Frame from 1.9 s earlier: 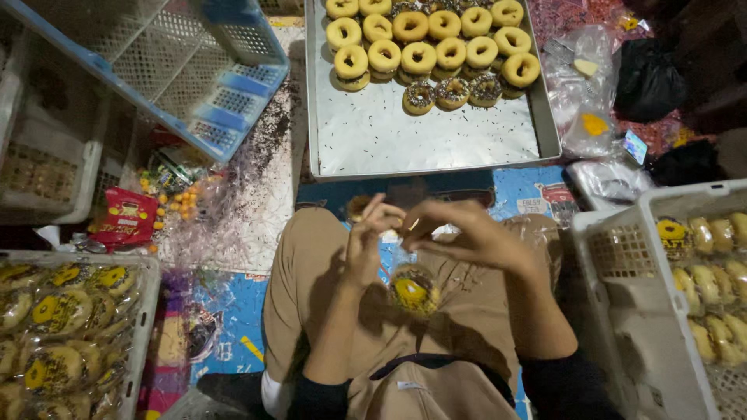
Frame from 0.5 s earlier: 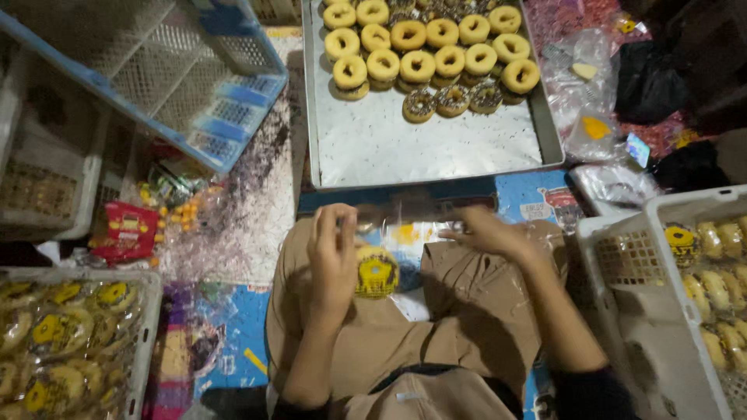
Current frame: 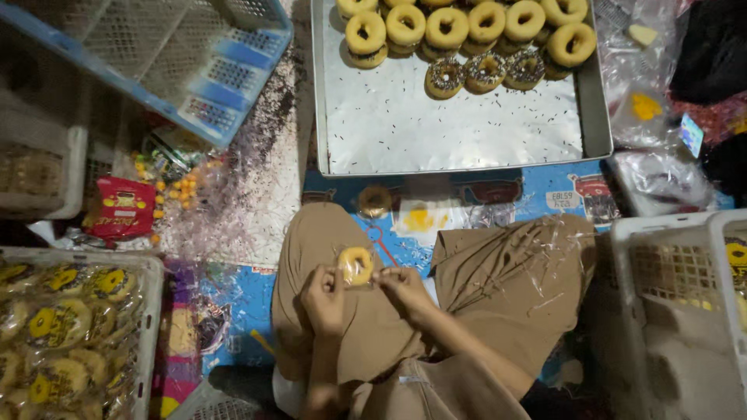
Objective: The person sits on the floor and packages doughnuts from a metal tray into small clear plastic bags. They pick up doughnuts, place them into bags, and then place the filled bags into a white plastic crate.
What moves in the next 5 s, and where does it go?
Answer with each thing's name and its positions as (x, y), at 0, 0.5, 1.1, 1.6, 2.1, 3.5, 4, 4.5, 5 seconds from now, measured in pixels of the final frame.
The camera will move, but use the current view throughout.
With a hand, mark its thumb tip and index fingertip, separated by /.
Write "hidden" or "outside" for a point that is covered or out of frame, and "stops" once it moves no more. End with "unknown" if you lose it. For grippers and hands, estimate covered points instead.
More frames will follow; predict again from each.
bagged doughnut: (356, 266) (382, 206) (379, 209) (379, 209) (379, 209) (379, 209) (379, 209) hidden hidden
sprinkled doughnut: (572, 44) (572, 44) (572, 44) (557, 39) (410, 242) (389, 328) (348, 256) (381, 209) (373, 219)
clear bag with yellow label: hidden hidden (478, 200) (325, 211) (388, 226) (389, 307) (349, 253) (382, 210) (374, 220)
left hand: (340, 267)/(334, 272) (376, 209)/(369, 212) (452, 246)/(433, 204) (296, 204)/(312, 197) (363, 219)/(379, 192) (381, 304)/(382, 298) (330, 246)/(325, 248) (377, 202)/(357, 199) (390, 233)/(360, 199)
right hand: (379, 275)/(379, 282) (413, 195)/(415, 187) (455, 252)/(455, 213) (542, 65)/(571, 44) (409, 258)/(424, 218) (530, 214)/(554, 199) (376, 247)/(378, 255) (384, 206)/(396, 210) (365, 236)/(379, 208)

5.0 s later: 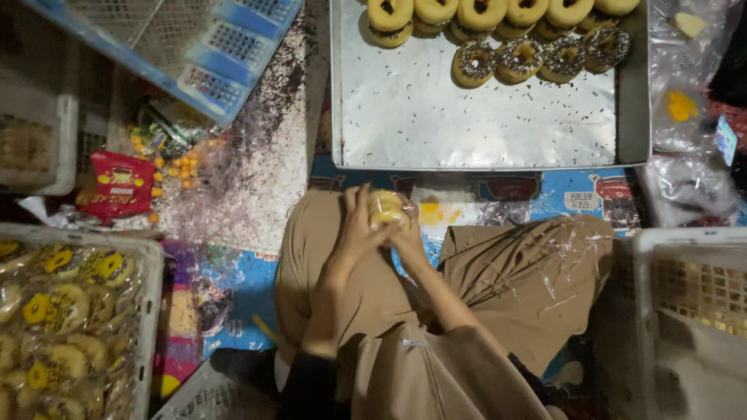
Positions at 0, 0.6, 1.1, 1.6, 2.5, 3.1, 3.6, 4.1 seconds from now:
bagged doughnut: hidden (365, 292) outside hidden hidden hidden hidden hidden
bagged doughnut: hidden (366, 308) outside hidden hidden hidden hidden hidden
sprinkled doughnut: (386, 210) (379, 358) outside outside hidden hidden hidden hidden
sprinkled doughnut: (473, 63) (473, 63) (473, 63) (473, 63) (473, 63) (473, 63) (482, 77) (425, 251)
clear bag with yellow label: (386, 210) (368, 324) outside hidden hidden hidden hidden hidden
clear bag with yellow label: hidden hidden hidden hidden (423, 219) (526, 239) (321, 231) (363, 221)
left hand: (403, 224)/(372, 187) (397, 336)/(361, 267) (520, 356)/(526, 295) (467, 280)/(469, 256) (429, 249)/(430, 241) (516, 296)/(527, 272) (285, 227)/(296, 214) (335, 215)/(349, 201)
right hand: (376, 226)/(392, 197) (355, 334)/(356, 275) outside outside (416, 177)/(424, 162) (502, 275)/(517, 232) (457, 88)/(497, 80) (432, 283)/(448, 242)

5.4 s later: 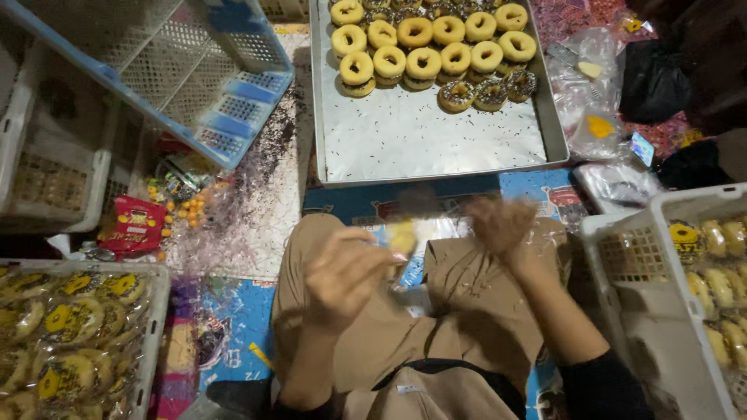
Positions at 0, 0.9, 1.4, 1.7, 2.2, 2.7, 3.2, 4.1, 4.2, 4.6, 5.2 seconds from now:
sprinkled doughnut: (400, 239) (364, 214) stops
sprinkled doughnut: (456, 96) (456, 96) (456, 96) (456, 96) (418, 115) (347, 207) (370, 227) (356, 219) (345, 220) (413, 219) (432, 249)
clear bag with yellow label: (400, 239) (364, 214) stops
clear bag with yellow label: hidden (398, 226) (423, 225) (410, 200) (315, 192) (338, 202) (361, 224) (356, 219) (345, 222) (410, 221) (432, 250)
left hand: (391, 260)/(388, 253) (349, 214)/(344, 217) (430, 220)/(430, 223) (384, 205)/(390, 180) (282, 199)/(299, 183) (316, 202)/(312, 178) (339, 230)/(318, 219) (358, 230)/(374, 203) (360, 229)/(370, 205) (362, 229)/(371, 216) (424, 291)/(420, 280)
right hand: (458, 198)/(469, 186) (401, 214)/(411, 205) (434, 239)/(430, 232) (414, 260)/(403, 216) (414, 136)/(430, 105) (365, 231)/(359, 196) (418, 214)/(421, 198) (401, 249)/(397, 236) (393, 254)/(384, 234) (412, 251)/(409, 244) (439, 292)/(436, 268)

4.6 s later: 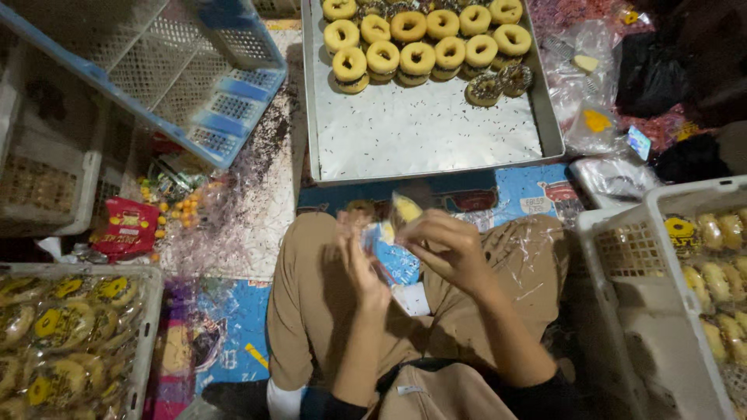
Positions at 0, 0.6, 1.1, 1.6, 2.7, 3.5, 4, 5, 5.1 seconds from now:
sprinkled doughnut: (405, 213) (424, 243) (404, 242) (368, 254) (365, 214) hidden hidden (362, 213) (362, 213)
sprinkled doughnut: (483, 89) (483, 89) (483, 89) (483, 89) (483, 89) (490, 95) (399, 205) (434, 236) (429, 249)
clear bag with yellow label: (403, 216) (424, 244) (405, 244) (368, 251) (365, 215) hidden hidden (362, 213) (362, 213)
clear bag with yellow label: hidden hidden hidden hidden (399, 221) (344, 185) (348, 189) (431, 238) (428, 249)
left hand: (355, 226)/(364, 213) (417, 284)/(412, 273) (407, 262)/(407, 248) (356, 207)/(354, 207) (367, 213)/(353, 204) (316, 174)/(326, 169) (322, 183)/(330, 162) (420, 265)/(413, 255) (419, 252)/(406, 245)
right hand: (406, 246)/(403, 239) (432, 285)/(428, 261) (419, 273)/(425, 265) (436, 240)/(425, 207) (408, 207)/(399, 198) (472, 105)/(516, 93) (404, 226)/(414, 194) (434, 268)/(430, 250) (432, 268)/(433, 253)

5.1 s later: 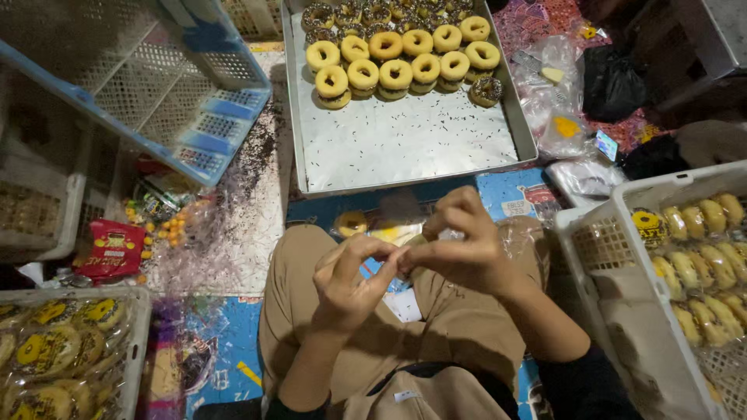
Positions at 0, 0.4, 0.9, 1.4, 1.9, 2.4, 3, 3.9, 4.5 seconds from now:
sprinkled doughnut: hidden hidden hidden hidden (333, 233) (307, 292) outside hidden hidden
sprinkled doughnut: (351, 223) (351, 223) (351, 223) (345, 233) (339, 244) (312, 307) outside hidden hidden
sprinkled doughnut: (414, 247) (359, 272) (337, 272) (352, 214) (341, 252) (314, 319) outside hidden hidden
clear bag with yellow label: (414, 247) (360, 270) (338, 275) (353, 218) (344, 258) (319, 322) outside hidden hidden
left hand: (405, 251)/(393, 244) (342, 222)/(347, 218) (314, 275)/(310, 279) (349, 212)/(332, 206) (355, 258)/(320, 216) (334, 326)/(283, 271) (467, 300)/(448, 240) (405, 280)/(400, 258) (332, 293)/(320, 277)
right hand: (419, 267)/(419, 252) (497, 254)/(499, 243) (361, 276)/(362, 281) (354, 213)/(362, 207) (345, 269)/(354, 228) (318, 336)/(308, 278) outside outside (401, 216)/(403, 206)

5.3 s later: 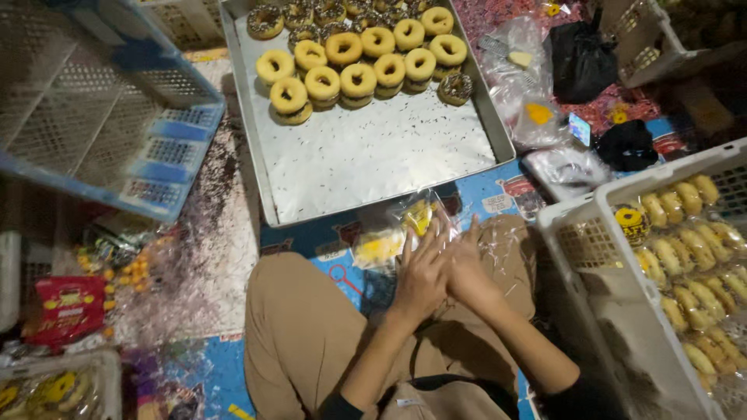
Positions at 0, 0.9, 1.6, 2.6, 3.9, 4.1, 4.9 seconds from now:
sprinkled doughnut: (455, 87) (380, 201) (334, 260) (379, 334) (330, 244) (319, 251) (319, 251)
clear bag with yellow label: (421, 217) (278, 224) (302, 272) (371, 342) (330, 244) (319, 251) (319, 251)
clear bag with yellow label: hidden hidden hidden hidden (366, 251) (363, 247) (225, 305)
left hand: (447, 259)/(447, 237) (241, 225)/(256, 203) (321, 273)/(306, 223) (362, 317)/(357, 312) (332, 248)/(329, 244) (356, 236)/(340, 237) (191, 319)/(201, 306)
right hand: (439, 261)/(424, 237) (379, 217)/(382, 187) (356, 286)/(352, 254) (388, 315)/(381, 308) (365, 220)/(364, 213) (371, 237)/(373, 234) (286, 115)/(262, 86)

